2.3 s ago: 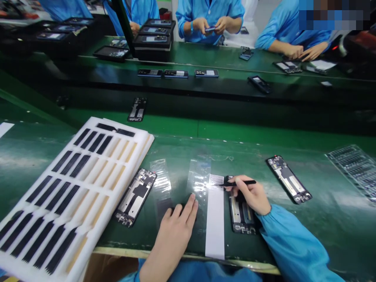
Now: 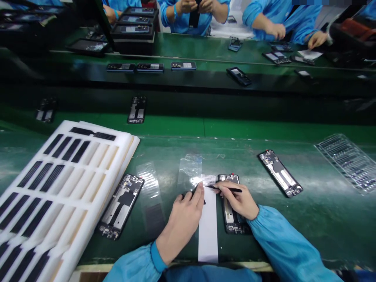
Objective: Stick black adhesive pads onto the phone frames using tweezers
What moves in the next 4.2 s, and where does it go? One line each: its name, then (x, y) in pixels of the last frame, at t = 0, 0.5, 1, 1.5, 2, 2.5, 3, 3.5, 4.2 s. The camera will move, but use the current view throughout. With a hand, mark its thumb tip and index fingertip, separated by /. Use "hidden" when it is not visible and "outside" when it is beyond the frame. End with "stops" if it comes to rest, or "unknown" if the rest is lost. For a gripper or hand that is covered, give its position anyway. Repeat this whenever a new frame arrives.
black tweezers: (225, 189) (225, 189) (248, 181) (245, 180) (244, 182) (249, 178) (257, 167) (252, 168) (250, 167)
stack of flat black adhesive pieces: (194, 196) (194, 197) (194, 197) (194, 196) (197, 196) (213, 213) (230, 224) (230, 221) hidden
left hand: (189, 206)/(203, 189) (189, 204)/(202, 189) (185, 205)/(201, 189) (183, 207)/(200, 190) (189, 203)/(204, 189) (217, 212)/(226, 206) (234, 233)/(246, 220) (236, 230)/(242, 219) (218, 215)/(239, 212)
right hand: (222, 188)/(214, 187) (223, 188)/(215, 173) (244, 177)/(239, 163) (244, 176)/(236, 163) (242, 180)/(232, 177) (247, 177)/(237, 174) (268, 164)/(247, 164) (256, 158)/(245, 164) (251, 158)/(245, 164)

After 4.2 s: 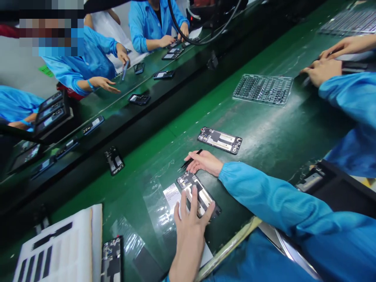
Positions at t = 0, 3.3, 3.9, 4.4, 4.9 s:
black tweezers: (192, 160) hidden (212, 187) (208, 187) (187, 216)
left hand: (200, 217)/(210, 201) outside unknown

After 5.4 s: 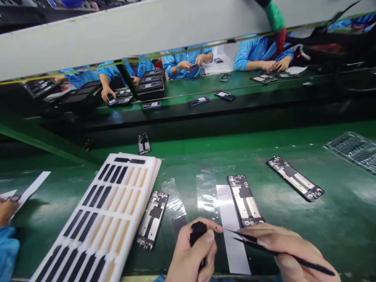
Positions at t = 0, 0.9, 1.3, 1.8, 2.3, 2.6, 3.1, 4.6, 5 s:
black tweezers: (279, 252) (241, 251) (237, 245) (246, 240) (242, 238) (241, 239) (246, 237) (232, 201) (210, 210)
stack of flat black adhesive pieces: (199, 239) (195, 243) (197, 236) (203, 239) (205, 238) (205, 239) (207, 242) (198, 227) (180, 235)
left hand: (211, 230)/(219, 232) (214, 233)/(217, 237) (210, 227)/(217, 230) (191, 213)/(212, 223) (195, 214)/(212, 222) (196, 215)/(211, 222) (211, 235)/(216, 222) (193, 236)/(202, 218) (175, 252)/(183, 228)
right hand: (283, 256)/(261, 244) (262, 278)/(242, 258) (260, 270)/(238, 252) (242, 235)/(231, 235) (236, 233)/(225, 233) (234, 234)/(223, 233) (240, 233)/(228, 232) (229, 200)/(223, 200) (207, 208)/(201, 210)

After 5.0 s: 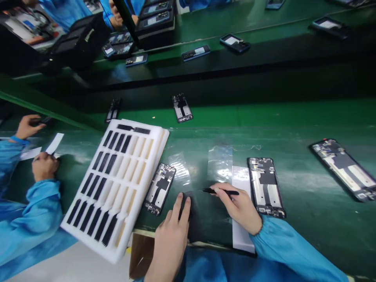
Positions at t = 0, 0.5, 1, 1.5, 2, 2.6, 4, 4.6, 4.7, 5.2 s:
black tweezers: (220, 192) (193, 193) (195, 193) (220, 208) (227, 210) (261, 186) (243, 197) (274, 177) stops
stack of flat black adhesive pieces: (184, 207) (185, 209) (185, 212) (185, 217) (191, 218) (203, 205) hidden (237, 200) (238, 196) (238, 194)
left hand: (179, 220)/(188, 201) (171, 220)/(181, 199) (174, 216)/(181, 199) (178, 203)/(193, 201) (192, 205)/(198, 200) (206, 201)/(206, 189) (201, 219)/(214, 199) (222, 199)/(238, 183) (223, 196)/(239, 181) (223, 195)/(239, 180)
right hand: (218, 190)/(210, 190) (189, 191)/(185, 194) (192, 191)/(187, 192) (217, 202)/(206, 202) (222, 203)/(210, 203) (258, 181)/(250, 183) (240, 195)/(232, 196) (270, 174)/(260, 176) stops

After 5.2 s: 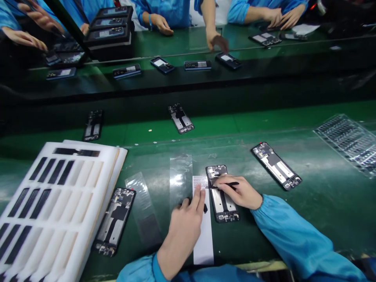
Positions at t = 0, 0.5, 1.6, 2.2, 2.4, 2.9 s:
black tweezers: (224, 185) (223, 183) (230, 169) (233, 162) (236, 160) (233, 159)
stack of flat black adhesive pieces: (201, 208) (202, 207) (200, 206) (222, 226) (228, 232) (227, 230)
left hand: (188, 211)/(202, 191) (189, 211)/(202, 191) (189, 210)/(201, 192) (211, 228)/(223, 214) (213, 225)/(231, 215) (210, 223)/(232, 211)
right hand: (220, 185)/(214, 188) (220, 182)/(211, 182) (226, 166)/(218, 169) (233, 159)/(221, 161) (237, 154)/(224, 158) (232, 151)/(224, 159)

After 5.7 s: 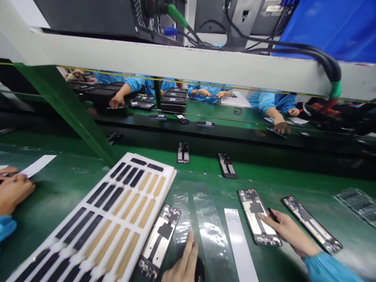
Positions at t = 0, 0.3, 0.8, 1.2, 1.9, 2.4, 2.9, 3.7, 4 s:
black tweezers: (273, 216) (276, 226) (228, 200) (202, 206) (198, 211) (222, 227) (220, 224) (233, 192) (225, 186)
stack of flat black adhesive pieces: hidden (194, 279) (197, 248) (190, 254) (194, 252) (193, 252) (196, 248) (194, 229) (207, 211)
right hand: (258, 213)/(258, 219) (259, 220)/(274, 233) (227, 177)/(222, 195) (197, 202)/(195, 210) (194, 208)/(191, 209) (218, 223)/(206, 219) (217, 221)/(207, 226) (231, 185)/(226, 192) (224, 182)/(218, 187)

